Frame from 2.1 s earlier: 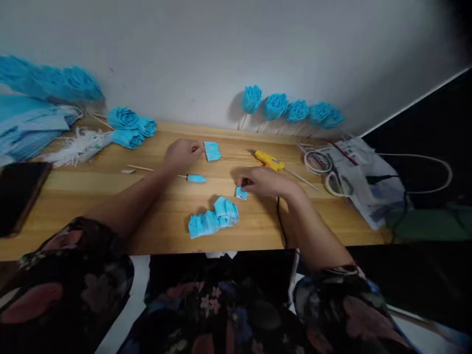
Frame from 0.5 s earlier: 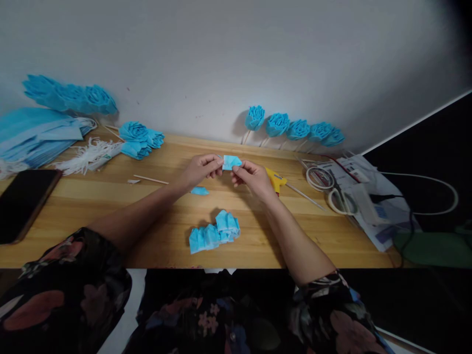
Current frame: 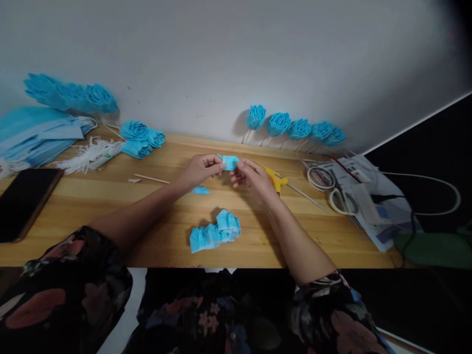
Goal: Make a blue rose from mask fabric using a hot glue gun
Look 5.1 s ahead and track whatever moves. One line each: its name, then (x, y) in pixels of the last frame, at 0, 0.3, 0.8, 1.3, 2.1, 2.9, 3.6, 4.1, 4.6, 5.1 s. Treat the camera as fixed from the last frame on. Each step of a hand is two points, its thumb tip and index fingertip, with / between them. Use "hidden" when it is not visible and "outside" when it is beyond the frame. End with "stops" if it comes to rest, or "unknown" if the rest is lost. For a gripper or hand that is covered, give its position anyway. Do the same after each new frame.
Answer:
small blue fabric petal: (230, 162) (233, 164) (233, 167) (236, 160) (216, 157) (221, 151) (232, 157) (226, 181) stops
short strip of blue fabric petals: (220, 157) (220, 157) (220, 157) (220, 157) (220, 157) (220, 157) (213, 147) (211, 146) (213, 142) (231, 156)
left hand: (227, 168)/(219, 171) (228, 170)/(220, 174) (227, 168)/(221, 170) (212, 144)/(212, 155) (199, 144)/(205, 149) (203, 146)/(206, 143) (212, 151)/(208, 160) (208, 148)/(208, 154) (210, 146)/(207, 155) (227, 160)/(221, 168)
right hand: (233, 162)/(233, 168) (227, 170)/(229, 157) (227, 172)/(227, 159) (238, 160)/(240, 163) (223, 158)/(221, 157) (228, 155)/(225, 154) (235, 159)/(234, 151) (276, 179)/(275, 187) (269, 187)/(276, 187) (237, 166)/(237, 152)

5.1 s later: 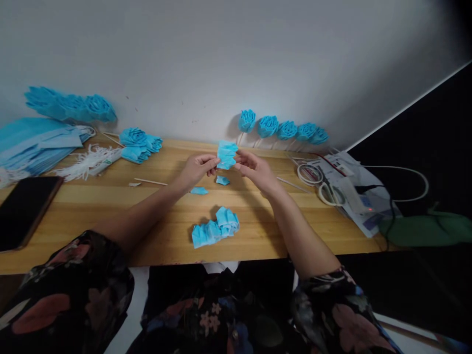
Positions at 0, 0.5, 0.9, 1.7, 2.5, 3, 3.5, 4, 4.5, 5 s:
short strip of blue fabric petals: (227, 155) (229, 161) (227, 164) (227, 162) (231, 163) (229, 160) (213, 148) (214, 144) (213, 145) (218, 150)
yellow hot glue gun: (263, 175) (266, 174) (266, 174) (266, 174) (266, 174) (266, 174) (262, 175) (275, 148) (254, 157) (247, 169)
left hand: (223, 160)/(217, 169) (223, 162)/(217, 171) (227, 165)/(217, 171) (223, 158)/(219, 171) (226, 164)/(219, 174) (224, 169)/(217, 172) (214, 155)/(209, 160) (215, 154)/(208, 158) (212, 155)/(208, 158) (218, 159)/(213, 164)
right hand: (233, 165)/(232, 153) (225, 171)/(224, 164) (224, 174)/(222, 167) (224, 168)/(227, 169) (226, 169)/(226, 165) (236, 159)/(232, 156) (260, 180)/(270, 189) (273, 167)/(277, 160) (247, 166)/(246, 172) (245, 175)/(241, 185)

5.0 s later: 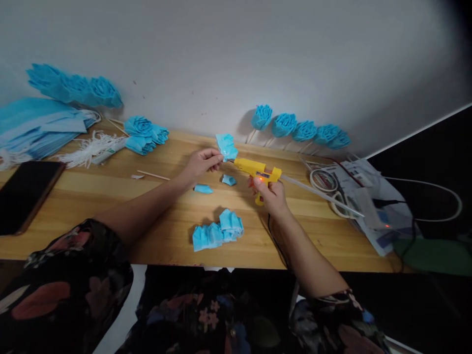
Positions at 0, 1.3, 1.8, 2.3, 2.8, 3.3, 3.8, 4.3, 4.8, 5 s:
small blue fabric petal: (229, 180) (229, 180) (229, 180) (229, 180) (229, 180) (229, 180) (232, 178) (235, 173) stops
short strip of blue fabric petals: (226, 148) (227, 147) (226, 147) (221, 145) (220, 144) (221, 146) (223, 148) (231, 157) stops
yellow hot glue gun: (258, 172) (266, 169) (269, 168) (276, 169) (281, 174) (283, 181) stops
left hand: (226, 158)/(221, 162) (223, 157)/(221, 160) (225, 157)/(219, 159) (223, 152)/(219, 156) (223, 152)/(218, 155) (223, 154)/(219, 157) (222, 156)/(219, 158) (231, 165)/(225, 167) stops
right hand: (254, 178)/(248, 187) (257, 174)/(255, 187) (258, 173)/(256, 187) (268, 165)/(265, 181) (278, 164)/(275, 185) (247, 178)/(244, 178) (238, 176)/(238, 177) (239, 170)/(241, 165) (240, 168)/(245, 161) (239, 167)/(244, 158)

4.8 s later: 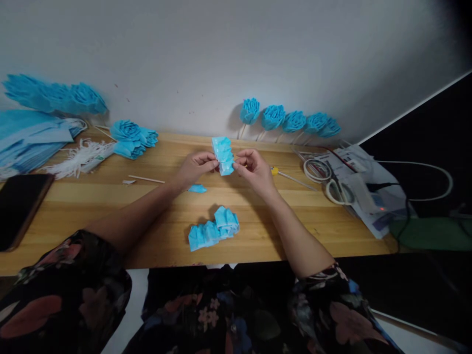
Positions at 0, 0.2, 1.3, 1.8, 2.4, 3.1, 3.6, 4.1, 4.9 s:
short strip of blue fabric petals: (223, 154) (223, 155) (228, 156) (225, 158) (230, 162) (226, 159) stops
right hand: (231, 164)/(236, 157) (230, 163)/(235, 154) (230, 163)/(232, 144) (231, 160)/(230, 146) (225, 169)/(227, 152) (231, 163)/(230, 147) (229, 167)/(228, 150) (229, 168)/(227, 155) (229, 167)/(227, 156)

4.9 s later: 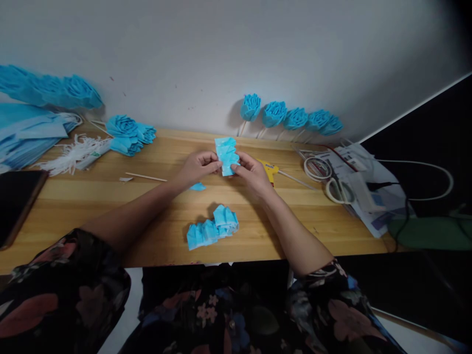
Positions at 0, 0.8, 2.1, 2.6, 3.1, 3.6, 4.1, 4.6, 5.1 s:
short strip of blue fabric petals: (227, 156) (228, 160) (232, 168) (231, 165) (226, 155) (227, 159) (223, 152) stops
left hand: (227, 164)/(218, 168) (226, 167)/(217, 172) (227, 175)/(218, 178) (227, 173)/(218, 176) (225, 163)/(217, 168) (227, 167)/(218, 171) (224, 158)/(215, 164) (226, 163)/(219, 171) (226, 165)/(218, 170)
right hand: (228, 165)/(226, 153) (230, 165)/(225, 158) (233, 160)/(230, 150) (237, 155)/(230, 146) (228, 164)/(224, 152) (227, 169)/(223, 153) (230, 163)/(226, 152) (229, 163)/(227, 151) (232, 160)/(228, 148)

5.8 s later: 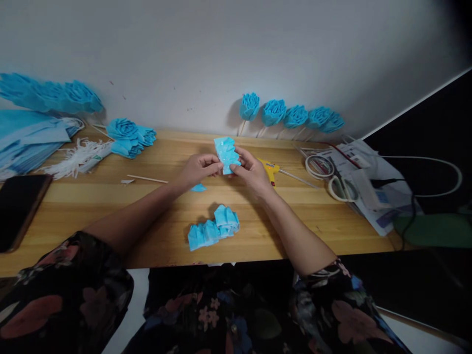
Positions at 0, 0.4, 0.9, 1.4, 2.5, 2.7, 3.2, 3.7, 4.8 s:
short strip of blue fabric petals: (227, 155) (227, 157) (230, 158) (229, 165) (231, 173) (229, 173) (228, 178) (228, 180) (230, 171)
right hand: (228, 166)/(227, 148) (228, 165)/(226, 151) (230, 162)/(228, 152) (227, 164)/(226, 159) (228, 163)/(226, 155) (234, 156)/(229, 154) (228, 162)/(226, 155) (227, 161)/(225, 154) (229, 161)/(228, 149)

